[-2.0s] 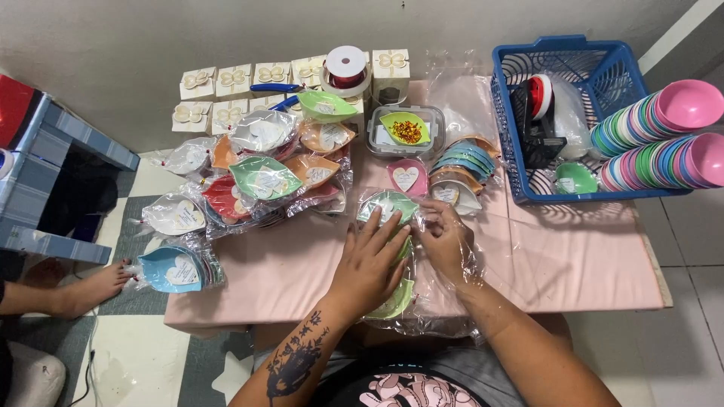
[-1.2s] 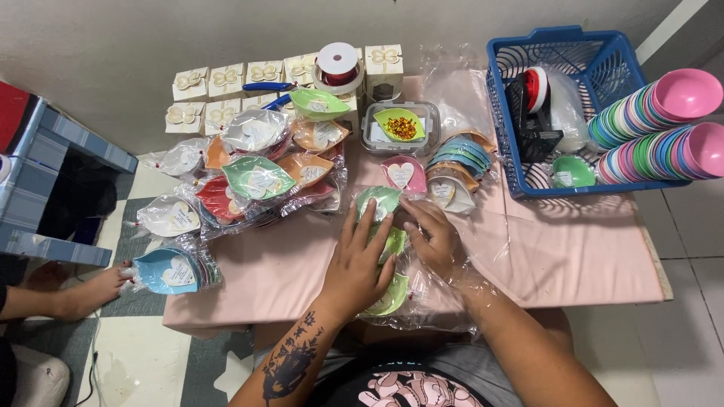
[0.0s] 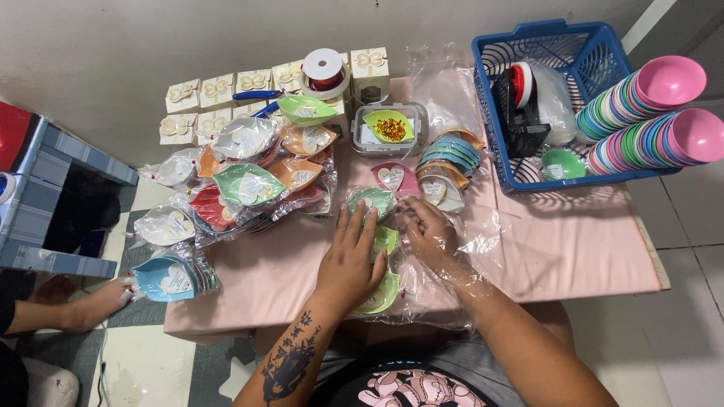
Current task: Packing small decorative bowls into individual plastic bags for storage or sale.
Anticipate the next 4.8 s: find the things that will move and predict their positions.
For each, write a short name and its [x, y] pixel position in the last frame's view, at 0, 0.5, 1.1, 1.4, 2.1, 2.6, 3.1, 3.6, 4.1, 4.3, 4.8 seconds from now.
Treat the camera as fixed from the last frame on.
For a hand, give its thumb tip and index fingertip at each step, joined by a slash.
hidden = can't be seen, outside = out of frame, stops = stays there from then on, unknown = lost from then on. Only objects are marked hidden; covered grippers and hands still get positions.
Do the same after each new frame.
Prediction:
left hand: [382, 253]/[374, 211] [382, 251]/[373, 209] [381, 251]/[370, 209] [379, 247]/[368, 206] [379, 248]/[369, 205] [380, 247]/[369, 205] [379, 247]/[367, 206] [381, 251]/[382, 210] [402, 233]/[390, 189] [407, 236]/[391, 193] [404, 235]/[386, 196]
right hand: [404, 219]/[401, 198] [400, 224]/[396, 211] [406, 222]/[409, 194] [410, 220]/[405, 195] [414, 219]/[410, 199] [408, 220]/[407, 203] [408, 221]/[411, 206] [404, 221]/[399, 199] [407, 223]/[398, 199] [406, 220]/[400, 199] [410, 240]/[405, 215]

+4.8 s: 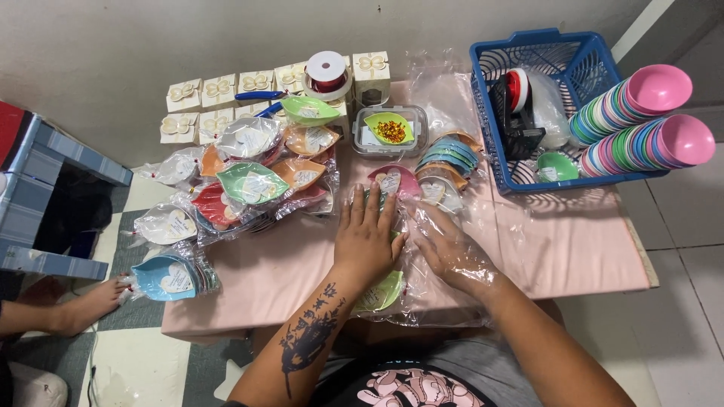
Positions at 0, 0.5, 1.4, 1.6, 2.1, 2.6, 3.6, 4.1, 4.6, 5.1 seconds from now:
pink leaf bowl in wrapper: [393, 181] [393, 181] [393, 181] [393, 181] [393, 184] [387, 162] [485, 254] [411, 238] [387, 246] [375, 250]
large clear plastic bag: [430, 259] [432, 257] [437, 258] [439, 263] [426, 263] [426, 262] [445, 266] [431, 264] [424, 263] [421, 263]
left hand: [407, 234]/[389, 195] [408, 233]/[387, 193] [404, 229]/[381, 191] [399, 239]/[382, 199] [356, 292]/[363, 273] [358, 289]/[365, 268] [360, 285]/[366, 261] [359, 284]/[363, 257] [361, 283]/[362, 248] [361, 284]/[365, 248]
right hand: [413, 238]/[408, 214] [431, 251]/[421, 229] [529, 250]/[500, 238] [539, 197]/[516, 190] [405, 175]/[421, 165] [408, 156]/[414, 153] [517, 261]/[508, 234] [442, 242]/[432, 225] [416, 265]/[404, 229] [402, 265]/[390, 236]

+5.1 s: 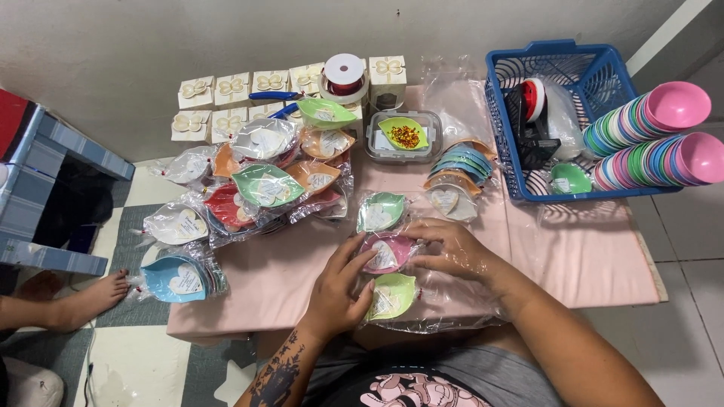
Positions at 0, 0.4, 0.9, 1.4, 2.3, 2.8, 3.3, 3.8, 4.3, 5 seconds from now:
pink leaf bowl in wrapper: [386, 252] [398, 252] hidden hidden hidden hidden [403, 248] stops
white leaf bowl in wrapper: [452, 201] [452, 201] [452, 201] [449, 200] [576, 216] [491, 267] [441, 263] [430, 262] [408, 279] [399, 282]
large clear plastic bag: [432, 267] [432, 268] [444, 265] [443, 264] [445, 262] [448, 267] [445, 268] [447, 261] [444, 261] [442, 264]
left hand: [371, 286]/[376, 250] [407, 273]/[397, 233] [421, 273]/[399, 223] [420, 270]/[396, 223] [417, 265]/[395, 221] [413, 267]/[396, 220] [407, 327]/[395, 271] [411, 310]/[396, 260] [409, 307]/[399, 262] [403, 305]/[400, 262]
right hand: [412, 268]/[400, 239] [412, 259]/[401, 233] [564, 205]/[540, 203] [473, 193]/[475, 195] [615, 220]/[628, 209] [519, 271]/[511, 253] [468, 260]/[452, 246] [468, 265]/[450, 245] [445, 275]/[424, 259] [428, 275]/[415, 260]

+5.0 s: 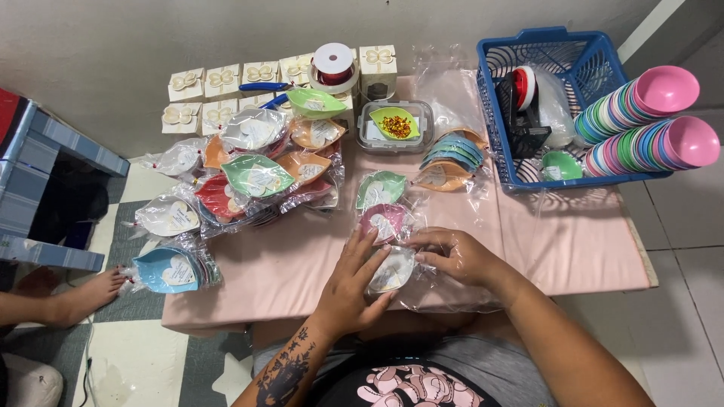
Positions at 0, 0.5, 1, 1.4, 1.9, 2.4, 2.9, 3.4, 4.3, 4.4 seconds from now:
left hand: [394, 290]/[391, 248] [367, 295]/[342, 261] [357, 290]/[353, 273] [367, 291]/[352, 260] [368, 286]/[346, 250] [361, 285]/[352, 264] [365, 287]/[356, 262] [402, 240]/[390, 207] [411, 233]/[398, 198] [411, 233]/[398, 198]
right hand: [419, 260]/[407, 247] [430, 290]/[416, 254] [415, 269]/[408, 255] [410, 279]/[412, 261] [410, 279]/[408, 255] [408, 289]/[405, 254] [409, 274]/[399, 259] [429, 267]/[406, 247] [416, 239]/[413, 213] [416, 240]/[413, 215]

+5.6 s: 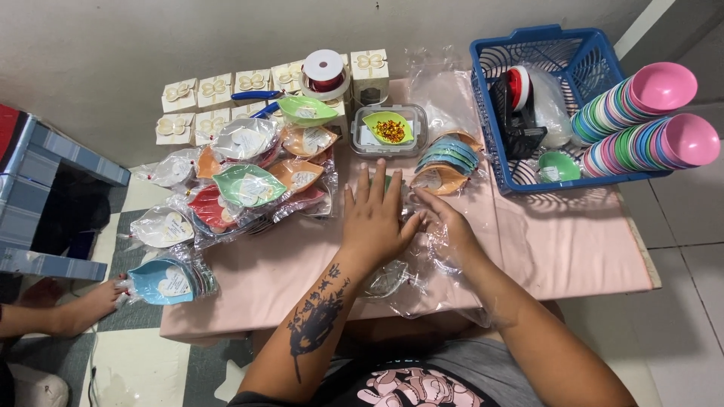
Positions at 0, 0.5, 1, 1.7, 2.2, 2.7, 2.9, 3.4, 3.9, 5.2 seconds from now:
orange leaf bowl in wrapper: [439, 180] [439, 180] [439, 180] [439, 180] [439, 180] [439, 180] [439, 180] [433, 183] [432, 169] [510, 271]
left hand: [421, 216]/[395, 173] [424, 225]/[399, 183] [420, 222]/[401, 182] [432, 256]/[398, 208] [430, 257]/[397, 208] [416, 247]/[385, 201] [391, 280]/[388, 243] [373, 297]/[374, 266] stops
right hand: [423, 212]/[424, 184] [420, 224]/[419, 182] [424, 212]/[421, 184] [421, 211]/[420, 186] [429, 219]/[425, 187] [574, 207]/[551, 203] [496, 183]/[482, 173] [442, 169]/[428, 158] [443, 153]/[443, 152] [537, 268]/[531, 249]

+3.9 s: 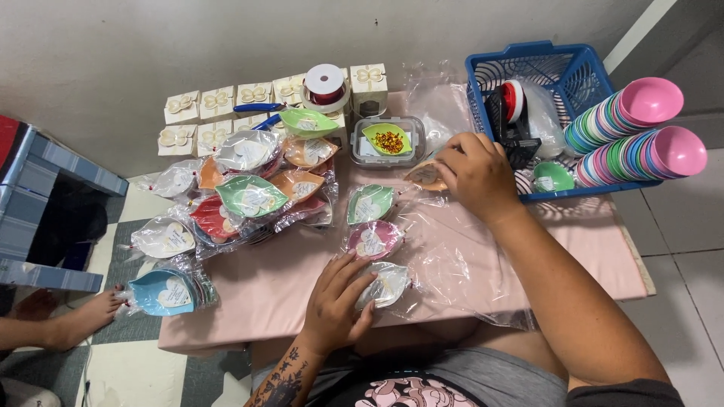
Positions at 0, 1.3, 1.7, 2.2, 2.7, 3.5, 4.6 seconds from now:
orange leaf bowl in wrapper: [430, 176] [507, 276] [441, 258] [440, 250] [419, 257] [386, 282] hidden
left hand: [373, 301]/[375, 272] [373, 303]/[374, 268] [373, 303]/[374, 268] [374, 302]/[375, 267] [387, 308]/[374, 266] [386, 304]/[371, 262] [412, 273]/[400, 231]
right hand: [441, 161]/[442, 160] [533, 273]/[526, 255] [470, 278]/[455, 241] [462, 270]/[454, 236] [442, 281]/[435, 237] [429, 306]/[414, 265] [458, 281]/[446, 273]

